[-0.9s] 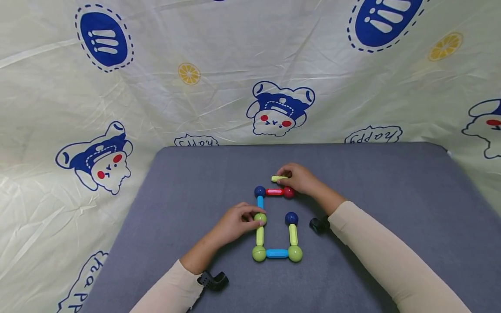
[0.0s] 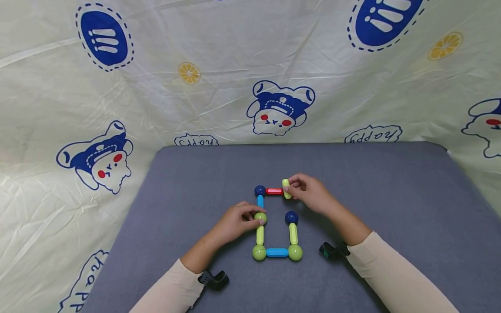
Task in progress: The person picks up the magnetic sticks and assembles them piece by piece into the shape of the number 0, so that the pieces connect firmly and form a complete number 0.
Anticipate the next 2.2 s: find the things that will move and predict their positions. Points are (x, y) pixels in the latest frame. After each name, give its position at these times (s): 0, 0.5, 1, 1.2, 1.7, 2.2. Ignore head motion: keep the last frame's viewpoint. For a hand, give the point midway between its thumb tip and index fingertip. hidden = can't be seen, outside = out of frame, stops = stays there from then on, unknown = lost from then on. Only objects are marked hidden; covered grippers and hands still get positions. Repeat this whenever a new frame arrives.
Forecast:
light green magnetic stick: (287, 189) (290, 199) stops
right hand: (294, 186) (298, 197) (298, 201) stops

